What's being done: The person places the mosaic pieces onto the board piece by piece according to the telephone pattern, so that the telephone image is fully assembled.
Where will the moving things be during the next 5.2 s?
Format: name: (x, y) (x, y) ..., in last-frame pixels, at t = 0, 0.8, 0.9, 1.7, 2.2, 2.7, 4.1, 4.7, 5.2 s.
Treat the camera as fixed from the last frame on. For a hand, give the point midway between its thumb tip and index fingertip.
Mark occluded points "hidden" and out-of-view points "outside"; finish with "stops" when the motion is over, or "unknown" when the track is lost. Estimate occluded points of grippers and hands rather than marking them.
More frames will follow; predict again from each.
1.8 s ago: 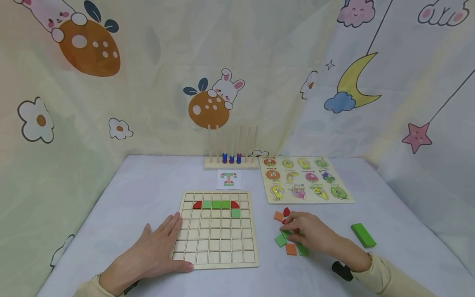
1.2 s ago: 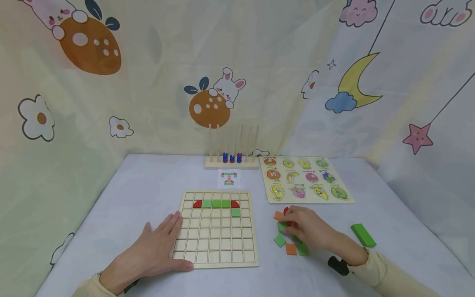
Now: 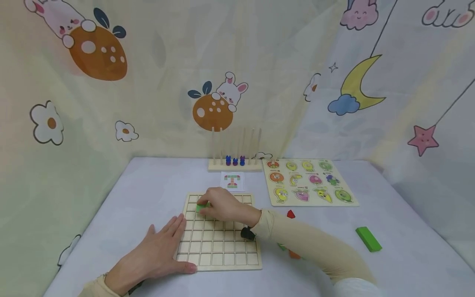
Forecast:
orange square tile: hidden hidden hidden hidden hidden hidden (277, 219) (248, 217) (222, 215)
right hand: (199, 211) (198, 220) (198, 219) (201, 216) (239, 213) (275, 216) (277, 222) (246, 219) (221, 217)

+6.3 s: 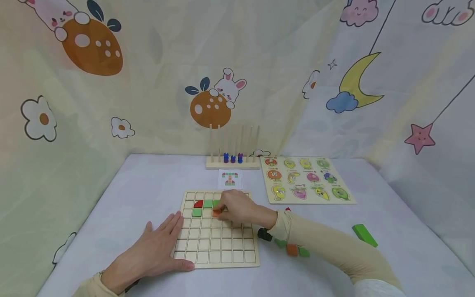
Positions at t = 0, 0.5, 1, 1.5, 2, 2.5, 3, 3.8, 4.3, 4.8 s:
orange square tile: (296, 228) (296, 228) (296, 228) (295, 226) (296, 226) (296, 227) (275, 227) (216, 223) stops
right hand: (216, 215) (233, 210) (284, 217) (296, 229) (296, 229) (296, 231) (274, 229) (216, 226) stops

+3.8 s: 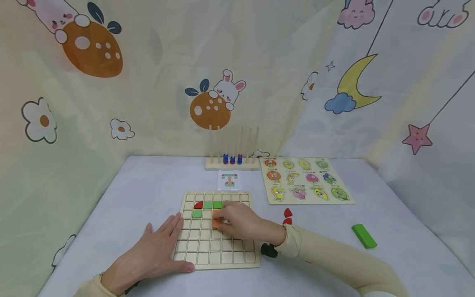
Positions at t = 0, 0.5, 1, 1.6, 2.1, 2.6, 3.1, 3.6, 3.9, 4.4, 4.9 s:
orange square tile: (292, 250) (292, 250) (292, 250) (292, 250) (292, 250) (292, 250) (291, 250) (290, 248) (287, 249) (256, 244) (220, 234)
right hand: (216, 227) (214, 226) (216, 226) (215, 225) (241, 225) (284, 242) (291, 254) (289, 252) (286, 254) (255, 246) (219, 236)

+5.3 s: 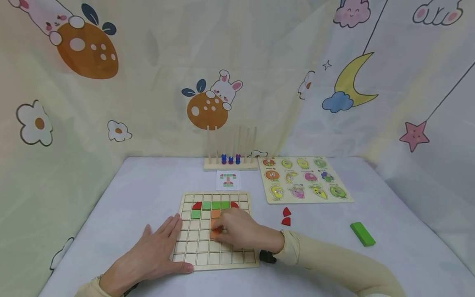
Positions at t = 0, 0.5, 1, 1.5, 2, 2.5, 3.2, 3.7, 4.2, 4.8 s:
red quarter-circle tile: (286, 212) (286, 212) (286, 212) (286, 212) (286, 212) (286, 212) (287, 211) (276, 210) (221, 222) (203, 234)
right hand: (213, 237) (213, 238) (213, 238) (236, 229) (283, 214) (287, 214) (290, 215) (277, 214) (223, 228) (203, 238)

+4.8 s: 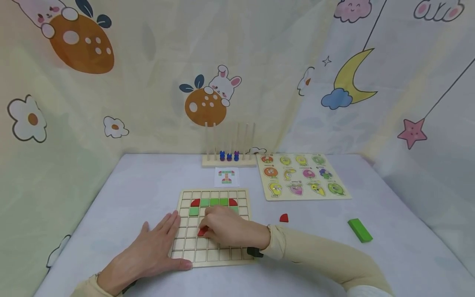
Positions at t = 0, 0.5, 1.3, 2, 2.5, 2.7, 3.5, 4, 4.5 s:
red quarter-circle tile: (284, 218) (284, 218) (284, 218) (284, 218) (284, 218) (283, 217) (281, 218) (280, 216) (250, 221)
right hand: (202, 235) (201, 234) (204, 233) (253, 216) (282, 217) (282, 220) (280, 223) (279, 221) (249, 224)

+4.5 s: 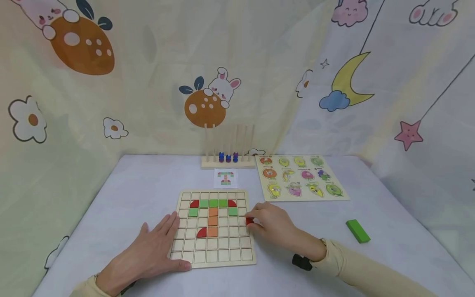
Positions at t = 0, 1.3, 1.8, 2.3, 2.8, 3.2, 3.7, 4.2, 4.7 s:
red quarter-circle tile: (249, 221) (222, 232) stops
light green square tile: (276, 238) (276, 238) (276, 238) (276, 238) (276, 238) (275, 237) (272, 234) (270, 234) (240, 234)
right hand: (248, 224) (219, 235) (220, 235) (226, 230) (266, 224) (277, 239) (273, 238) (271, 236) (240, 237)

